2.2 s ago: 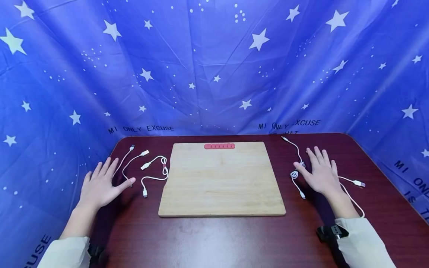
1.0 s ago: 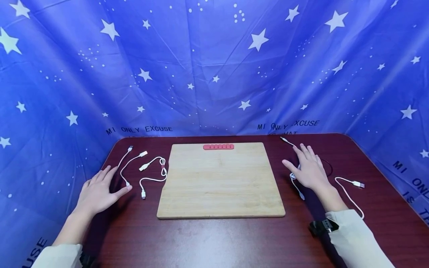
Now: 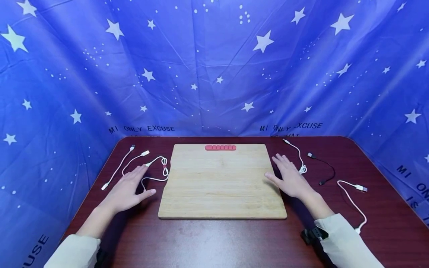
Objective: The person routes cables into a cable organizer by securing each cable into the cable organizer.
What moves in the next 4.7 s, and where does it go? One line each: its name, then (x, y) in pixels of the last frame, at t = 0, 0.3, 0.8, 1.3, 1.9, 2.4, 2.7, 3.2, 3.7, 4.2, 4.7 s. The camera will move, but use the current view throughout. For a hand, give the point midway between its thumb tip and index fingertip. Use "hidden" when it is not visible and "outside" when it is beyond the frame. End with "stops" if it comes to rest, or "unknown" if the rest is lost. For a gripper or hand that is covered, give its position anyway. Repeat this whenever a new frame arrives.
left hand: (153, 179) (171, 186) (184, 190) (186, 190) (187, 190) (188, 190) (193, 190) (193, 190) (186, 192) (162, 187) (145, 186)
right hand: (273, 166) (261, 177) (253, 186) (253, 190) (253, 190) (254, 191) (259, 193) (259, 191) (257, 189) (244, 180) (226, 171)

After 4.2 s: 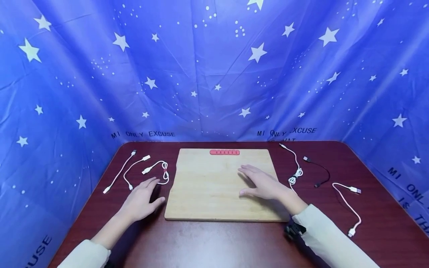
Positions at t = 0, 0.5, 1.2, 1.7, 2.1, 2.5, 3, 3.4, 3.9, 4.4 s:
white cable with red tie: (166, 172) (166, 172) (165, 172) (164, 174) (163, 179) (165, 180) (169, 184) (169, 184) (170, 182) (186, 165)
left hand: (163, 189) (147, 188) (147, 190) (144, 190) (141, 189) (143, 187) (146, 190) (147, 188) (144, 187) (152, 194)
right hand: (242, 181) (224, 173) (186, 166) (162, 165) (156, 171) (157, 171) (164, 175) (161, 170) (172, 161) (201, 143)

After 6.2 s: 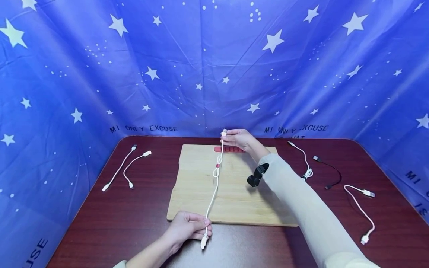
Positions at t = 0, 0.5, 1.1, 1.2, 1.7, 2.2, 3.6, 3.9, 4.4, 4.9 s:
left hand: (214, 225) (217, 225) (219, 221) (218, 219) (216, 217) (217, 216) stops
right hand: (226, 136) (227, 137) (227, 136) (227, 136) (225, 137) (225, 140) (222, 144) (223, 146) (223, 149) (224, 152)

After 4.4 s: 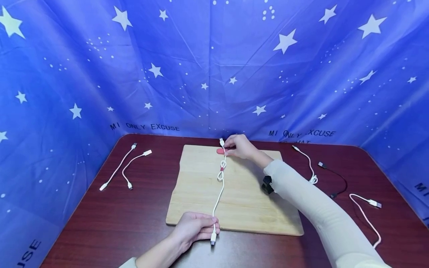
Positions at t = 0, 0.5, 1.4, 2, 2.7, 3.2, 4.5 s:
right hand: (227, 151) (227, 155) (225, 152) (226, 155) (226, 152) (225, 152) (239, 148)

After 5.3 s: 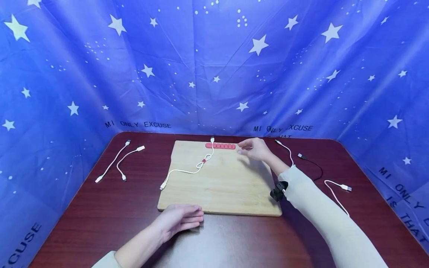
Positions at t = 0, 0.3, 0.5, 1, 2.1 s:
left hand: (203, 210) (207, 197) (212, 191) (224, 178) (250, 151)
right hand: (242, 148) (250, 151) (256, 152) (272, 156) (297, 190)

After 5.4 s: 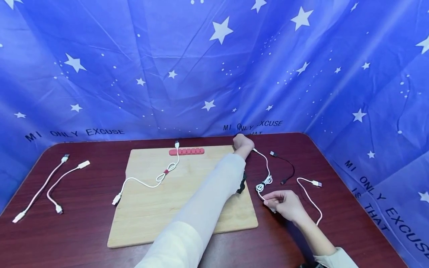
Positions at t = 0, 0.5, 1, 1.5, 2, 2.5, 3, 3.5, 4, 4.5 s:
white cable with black tie: (264, 184) (264, 184) (263, 183) (257, 181) (250, 177) (238, 176) (230, 179) (219, 182) (206, 184) (194, 184)
right hand: (267, 202) (266, 203) (268, 203) (263, 202) (257, 199) (245, 204) (238, 206) (230, 210) (215, 210) (202, 212)

